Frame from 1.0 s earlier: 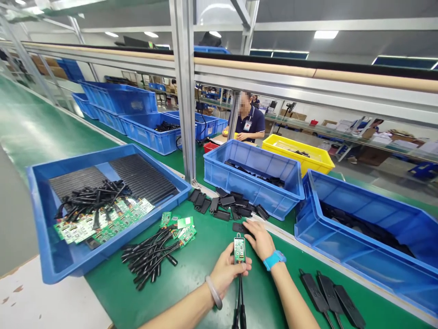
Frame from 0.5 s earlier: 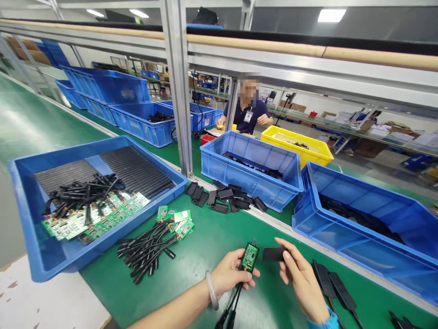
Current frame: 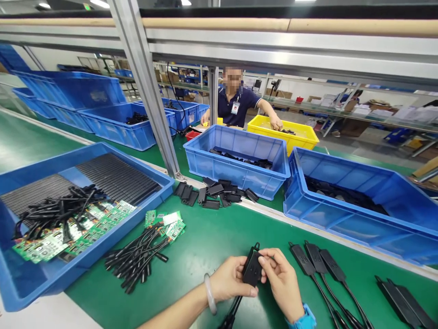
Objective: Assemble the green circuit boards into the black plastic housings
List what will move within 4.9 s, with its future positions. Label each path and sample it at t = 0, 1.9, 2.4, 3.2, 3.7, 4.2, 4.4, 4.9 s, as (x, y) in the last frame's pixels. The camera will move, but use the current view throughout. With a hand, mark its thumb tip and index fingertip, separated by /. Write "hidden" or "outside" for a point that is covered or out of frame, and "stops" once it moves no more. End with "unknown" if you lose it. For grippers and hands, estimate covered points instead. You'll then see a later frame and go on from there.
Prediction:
black housing cover: (253, 269) (297, 255) stops
green circuit board with cables: hidden hidden hidden (253, 249) (246, 252) (242, 253) stops
black housing base with loop: hidden hidden hidden (235, 247) (243, 252) stops
left hand: (262, 300)/(265, 275) (159, 247)/(162, 237) (219, 237)/(224, 225) (249, 251)/(242, 240) (252, 262)/(246, 241) (247, 250)/(247, 242) (246, 253)/(247, 239) (247, 255)/(246, 243)

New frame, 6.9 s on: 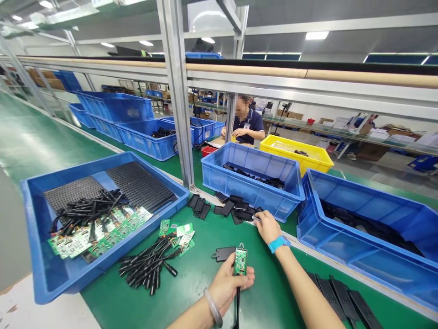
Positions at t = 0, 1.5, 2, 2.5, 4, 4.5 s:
green circuit board with cables: (240, 261) (248, 272) (247, 270) (248, 270) (242, 258) (248, 266)
black housing base with loop: (240, 260) (248, 270) (247, 269) (248, 268) (242, 256) (248, 265)
handful of black housing covers: hidden hidden hidden (342, 206) (245, 243) (245, 243)
black housing cover: hidden hidden hidden hidden (269, 241) (263, 287)
left hand: (252, 278)/(244, 255) (254, 288)/(254, 274) (252, 286)/(253, 270) (252, 287)/(253, 271) (251, 270)/(245, 256) (263, 289)/(258, 270)

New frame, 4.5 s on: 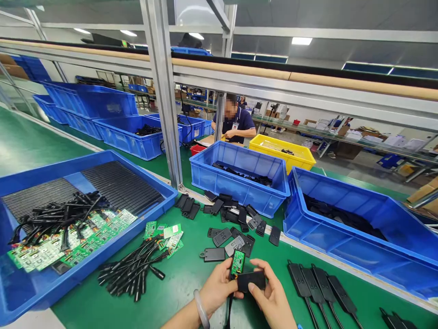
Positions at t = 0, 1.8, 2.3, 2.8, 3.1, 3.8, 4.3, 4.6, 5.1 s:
black housing base with loop: (214, 254) (214, 254) (214, 254) (214, 254) (218, 256) (237, 276) (235, 274) stops
black housing cover: (251, 281) (284, 276) (291, 277) stops
green circuit board with cables: hidden hidden hidden (237, 260) (248, 271) (242, 273) (237, 270) (234, 273) (234, 274)
left hand: (252, 284)/(247, 266) (255, 321)/(258, 285) (154, 263)/(163, 256) (213, 274)/(213, 274) (211, 263)/(220, 250) (244, 283)/(245, 267) (241, 273)/(241, 261) (238, 264)/(237, 264) (236, 265)/(235, 259)
right hand: (250, 280)/(253, 265) (284, 279)/(285, 264) unknown

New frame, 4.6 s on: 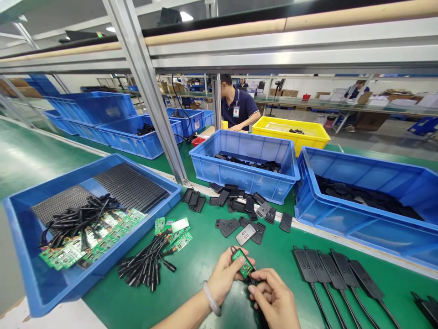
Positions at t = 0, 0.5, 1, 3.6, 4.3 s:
black housing base with loop: (243, 264) (243, 265) (242, 265) (252, 273) (251, 276)
black housing cover: (246, 234) (246, 234) (246, 234) (253, 275) (251, 277)
left hand: (246, 255)/(245, 253) (244, 255)/(243, 249) (242, 256)/(241, 252) (264, 298)/(265, 277) (263, 294)/(261, 264)
right hand: (250, 284)/(252, 280) (251, 281)/(252, 290) (251, 277)/(253, 294) (262, 264)/(265, 266) (261, 261)/(258, 276)

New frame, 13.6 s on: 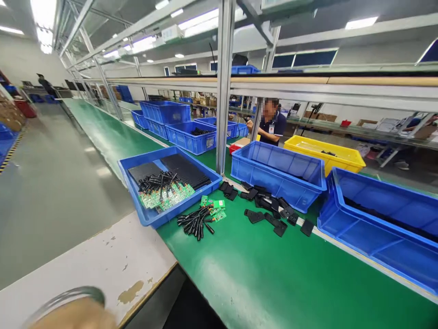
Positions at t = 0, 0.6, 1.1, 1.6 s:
black housing base with loop: (224, 186) (224, 186) (230, 186) (260, 205)

